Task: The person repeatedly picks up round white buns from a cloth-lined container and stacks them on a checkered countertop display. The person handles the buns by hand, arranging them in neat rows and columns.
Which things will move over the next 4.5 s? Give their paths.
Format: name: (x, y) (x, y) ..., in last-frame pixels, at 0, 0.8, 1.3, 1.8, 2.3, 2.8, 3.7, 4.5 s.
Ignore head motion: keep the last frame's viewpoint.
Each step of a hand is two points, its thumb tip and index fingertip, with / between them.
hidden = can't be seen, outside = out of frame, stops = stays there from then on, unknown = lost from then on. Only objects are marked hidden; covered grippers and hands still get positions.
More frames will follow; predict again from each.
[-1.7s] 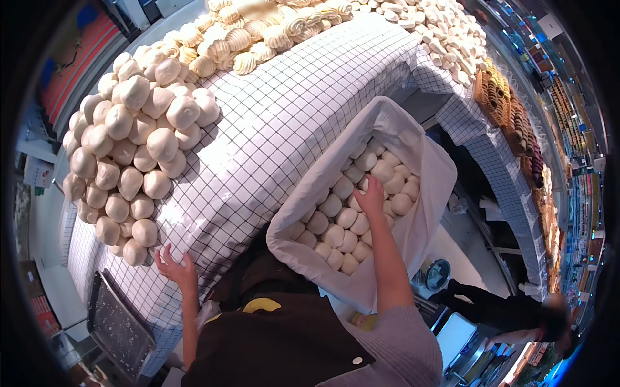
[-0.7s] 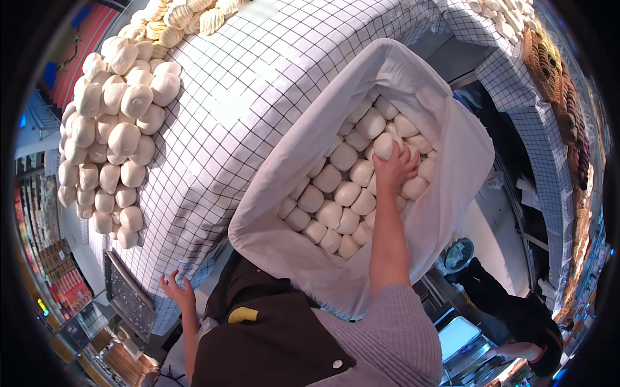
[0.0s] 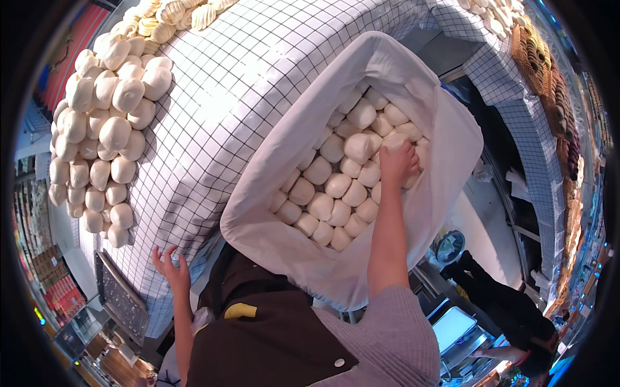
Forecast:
round white bun: (358, 147) (358, 147) (358, 147) (358, 116) (349, 127) (347, 143) (303, 211) (136, 176)
round white bun: hidden hidden hidden (342, 104) (332, 112) (329, 121) (185, 214) (126, 200)
round white bun: hidden hidden hidden hidden hidden hidden (316, 163) (160, 148)
left hand: (179, 257)/(174, 248) (186, 251)/(182, 242) (331, 155)/(346, 146) (337, 118)/(348, 91) (328, 123)/(339, 107) (326, 128)/(334, 119) (206, 229)/(187, 189) (156, 185)/(145, 168)
right hand: (387, 147)/(408, 141) (379, 153)/(396, 153) (385, 131)/(388, 122) (344, 124)/(369, 116) (335, 133)/(360, 123) (331, 148)/(362, 139) (330, 180)/(325, 160) (161, 140)/(165, 115)

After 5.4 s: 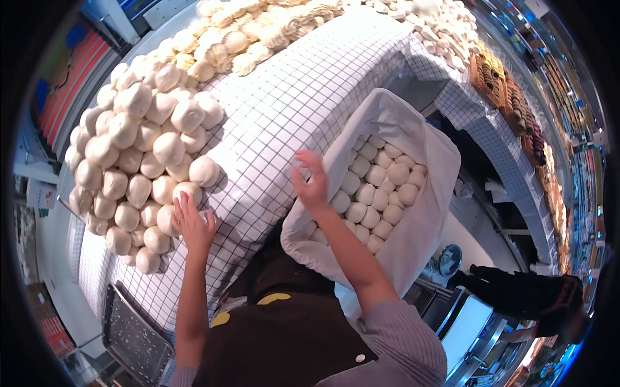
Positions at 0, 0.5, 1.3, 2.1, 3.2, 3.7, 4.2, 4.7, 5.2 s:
round white bun: (398, 173) (398, 173) (400, 177) (391, 183) (335, 201) stops
left hand: (206, 214)/(191, 193) (301, 222)/(307, 204) stops
right hand: (293, 168)/(296, 157) (392, 189)/(411, 172) (393, 189)/(407, 180) (373, 195)/(381, 192) (405, 181)/(423, 178) (406, 177)/(426, 175) (404, 193)/(414, 183) (400, 192)/(409, 192) (378, 188)/(391, 178)

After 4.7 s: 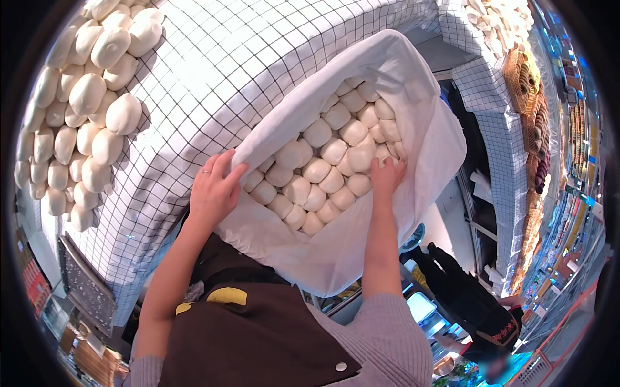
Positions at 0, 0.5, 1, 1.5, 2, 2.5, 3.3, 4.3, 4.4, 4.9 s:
round white bun: (290, 155) (290, 155) (290, 155) (293, 155) (297, 164) (198, 196) (74, 208) (73, 199) stops
round white bun: (360, 158) (355, 154) (331, 150) (331, 150) (329, 155) (372, 159) (66, 196) (65, 183) (66, 182) (70, 173)
round white bun: hidden hidden hidden (366, 153) (347, 154) (260, 145) (80, 152) (83, 128) (85, 127) (83, 135)
left hand: (232, 180)/(244, 165) (231, 181)/(242, 165) (229, 180)/(241, 165) (287, 175)/(297, 147) (294, 183)/(293, 150) (202, 211)/(196, 167) (85, 197)/(63, 190) (91, 175)/(71, 159) (93, 177)/(70, 159) (92, 174)/(71, 148)
right hand: (376, 158)/(387, 160) (349, 147)/(369, 138) (344, 143)/(365, 131) (356, 158)/(380, 154) (314, 169)/(338, 144) (368, 161)/(379, 159) (94, 182)/(88, 148) (101, 139)/(80, 118) (101, 140)/(83, 115) (99, 145)/(78, 114)

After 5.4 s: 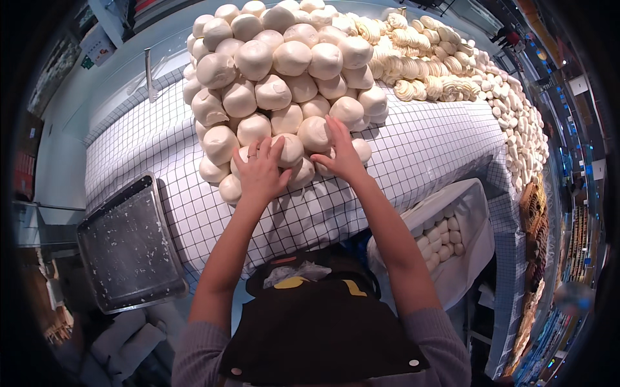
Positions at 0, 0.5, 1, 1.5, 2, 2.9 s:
round white bun: hidden (445, 228) (445, 228) (445, 228) (449, 221) (463, 244)
left hand: (287, 170)/(280, 138) (283, 196)/(281, 177) (338, 219)/(347, 209) (391, 240)/(404, 224) (389, 235)/(404, 220) (393, 235)/(406, 220)
right hand: (317, 155)/(330, 120) (415, 243)/(419, 241) (428, 245)/(434, 242) (447, 223)/(454, 214) (437, 208)/(449, 208) (457, 245)/(466, 250)

